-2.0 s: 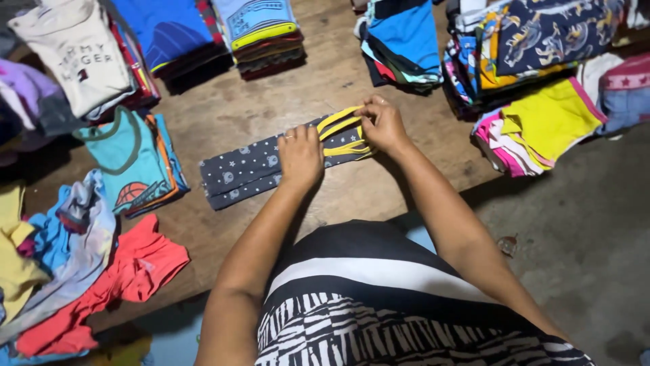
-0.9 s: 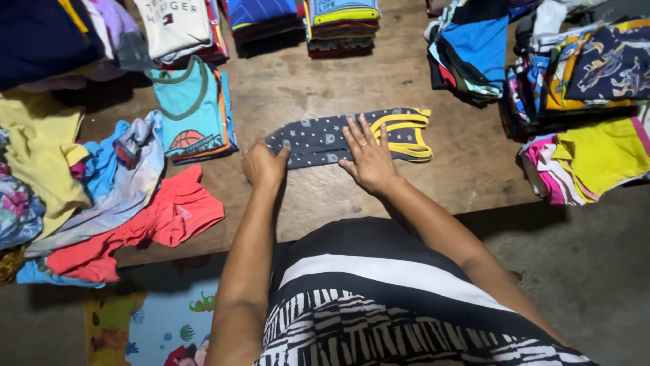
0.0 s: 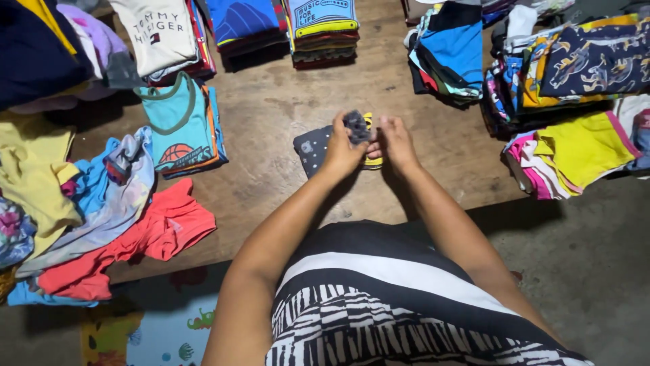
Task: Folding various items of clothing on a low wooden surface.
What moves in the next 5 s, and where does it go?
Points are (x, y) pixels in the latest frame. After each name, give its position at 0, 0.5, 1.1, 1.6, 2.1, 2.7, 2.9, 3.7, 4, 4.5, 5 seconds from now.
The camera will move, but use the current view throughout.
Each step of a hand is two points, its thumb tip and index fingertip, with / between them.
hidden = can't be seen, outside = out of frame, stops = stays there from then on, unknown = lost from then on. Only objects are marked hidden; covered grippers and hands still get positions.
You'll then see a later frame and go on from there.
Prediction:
dark gray star-print tank top with yellow trim: (335, 145) (340, 145) (337, 149) (337, 149) (337, 149) (337, 149) (339, 150) (296, 139) (215, 115) (203, 127) (204, 124)
left hand: (365, 143)/(342, 112) (333, 164)/(327, 135) (335, 169)/(327, 138) (336, 171)/(326, 140) (337, 173)/(327, 141) (335, 172)/(325, 141) (317, 164)/(285, 140) (288, 192)/(286, 178) (198, 172)/(187, 158) (181, 171)/(164, 154) (128, 201)/(116, 194)
right hand: (388, 118)/(380, 120) (377, 139)/(385, 129) (339, 159)/(345, 123) (335, 163)/(337, 129) (329, 161)/(329, 130) (337, 171)/(340, 139) (356, 158)/(358, 150) (301, 121)/(287, 120) (215, 86)/(199, 95) (193, 112)/(189, 107) (167, 160)/(151, 151)

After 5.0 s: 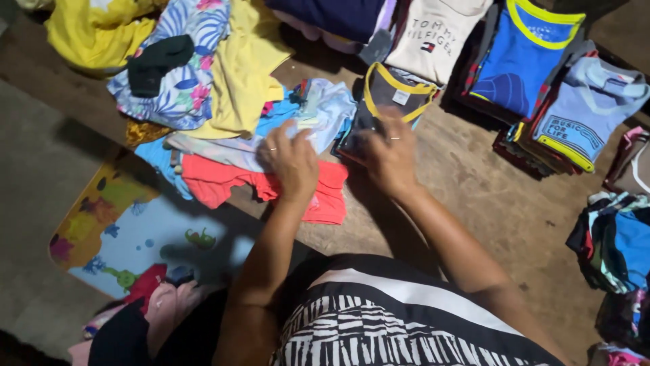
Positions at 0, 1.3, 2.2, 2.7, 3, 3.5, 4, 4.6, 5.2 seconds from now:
pale yellow shirt with navy panels: (244, 73) (452, 191) (541, 292) (517, 276) (508, 268) (496, 257) (524, 248) (502, 281) (544, 284)
left hand: (310, 144)/(308, 132) (423, 241)/(396, 193) (559, 278)/(558, 278) (532, 280)/(528, 280) (492, 253)/(495, 253) (525, 267)/(533, 256) (516, 288)/(525, 269) (566, 290)/(566, 266) (511, 255)/(529, 232)
right hand: (371, 141)/(371, 127) (495, 246)/(478, 162) (598, 307)/(614, 297) (549, 297)/(562, 299) (536, 298)/(547, 300) (524, 274)/(518, 261) (531, 248)/(526, 236) (520, 260)/(525, 253) (618, 307)/(586, 282)

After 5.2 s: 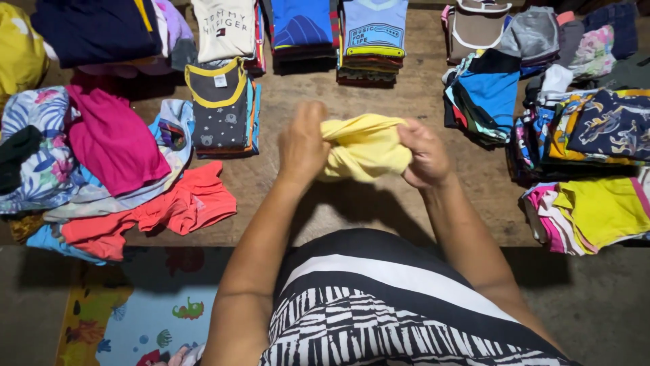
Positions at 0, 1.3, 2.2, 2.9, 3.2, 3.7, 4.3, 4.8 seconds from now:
pale yellow shirt with navy panels: (364, 147) (369, 163) (337, 142) (357, 143) (357, 158) (346, 149) (373, 162) (352, 128)
left hand: (333, 142)/(327, 115) (338, 121)/(346, 114) (311, 124)/(341, 119) (297, 144)/(304, 116) (327, 161)/(332, 141) (274, 117)/(261, 106) (251, 122)/(236, 96) (289, 152)/(280, 140)
right hand: (401, 126)/(378, 125) (356, 156)/(348, 151) (414, 121)/(400, 137) (445, 114)/(428, 111) (413, 131)/(394, 132) (450, 139)/(454, 105) (539, 125)/(539, 131) (431, 147)/(433, 140)

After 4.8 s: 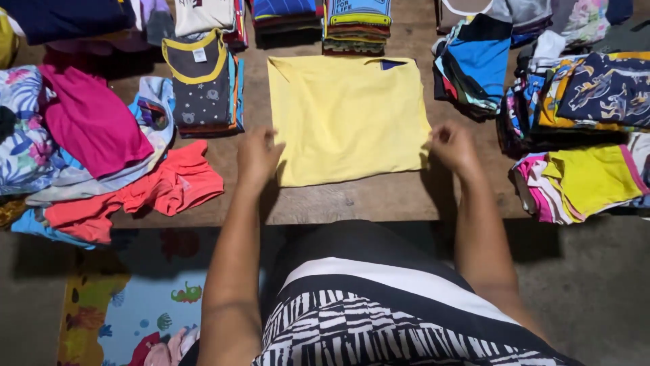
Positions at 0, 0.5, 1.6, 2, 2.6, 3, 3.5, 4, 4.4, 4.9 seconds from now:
pale yellow shirt with navy panels: (348, 119) (347, 111) (342, 114) (341, 117) (345, 120) (346, 121) (360, 110) (379, 147) (347, 158) (341, 144)
left hand: (283, 146)/(273, 133) (289, 164)/(279, 164) (298, 146)/(297, 128) (298, 144)/(300, 119) (297, 146)/(297, 119) (298, 136)/(297, 107) (292, 111)/(291, 95) (377, 136)/(366, 100) (351, 122)/(351, 110) (345, 111)/(346, 104)
right hand: (431, 137)/(433, 130) (415, 158)/(421, 149) (372, 140)/(376, 132) (362, 148)/(368, 148) (364, 155)/(366, 147) (387, 136)/(392, 128) (430, 105)/(436, 90) (385, 124)/(393, 114) (390, 138)/(394, 157) (354, 166)/(354, 151)

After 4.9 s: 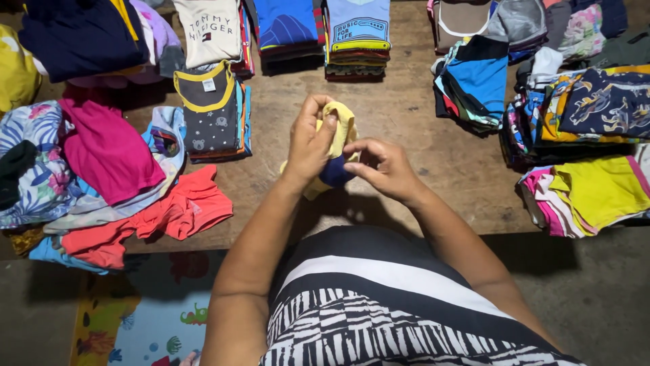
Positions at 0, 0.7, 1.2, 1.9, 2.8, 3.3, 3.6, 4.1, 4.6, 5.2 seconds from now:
pale yellow shirt with navy panels: (335, 147) (344, 155) (353, 143) (368, 83) (334, 133) (337, 155) (338, 157) (340, 158) (330, 158) (329, 159)
left hand: (337, 115)/(337, 109) (321, 111)/(321, 101) (319, 127)/(308, 110) (226, 87)/(221, 79) (270, 153)/(263, 150) (271, 181)/(262, 170) (273, 176)/(263, 163) (283, 149)/(285, 138) (335, 166)/(335, 159) (336, 169)/(339, 153)
right hand: (349, 168)/(348, 154) (364, 163)/(369, 146) (426, 125)/(428, 118) (504, 55)/(514, 60) (412, 140)/(419, 147) (416, 157)/(425, 162) (422, 158)/(431, 155) (420, 126)/(427, 126) (343, 135)/(358, 134) (352, 126)/(349, 113)

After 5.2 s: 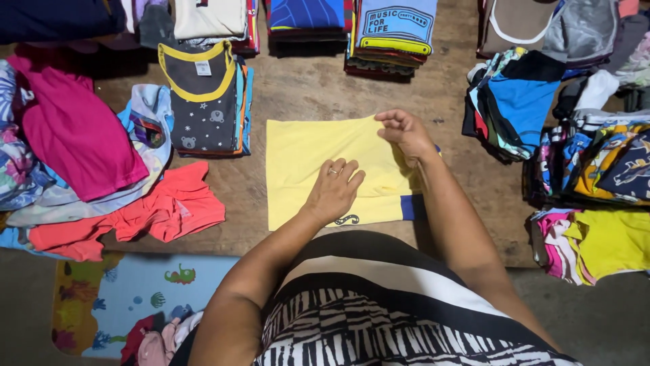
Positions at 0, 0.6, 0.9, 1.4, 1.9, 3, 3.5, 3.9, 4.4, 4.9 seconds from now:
pale yellow shirt with navy panels: (347, 171) (352, 171) (350, 171) (355, 174) (361, 171) (353, 165) (355, 163) (363, 163) (369, 173) (365, 167)
left hand: (355, 188)/(362, 172) (289, 126)/(290, 117) (309, 132)/(311, 120) (368, 159)/(371, 133) (371, 120)/(382, 110) (283, 121)/(284, 114) (276, 114)/(274, 109) (289, 117)/(290, 113) (287, 134)/(281, 130) (286, 121)/(277, 121)
right hand: (379, 133)/(378, 118) (381, 129)/(381, 110) (388, 138)/(388, 123) (418, 154)/(426, 144) (428, 132)/(432, 122) (379, 111)/(389, 113) (378, 113)/(386, 110) (432, 128)/(439, 114) (463, 131)/(474, 128) (436, 157)/(451, 157)

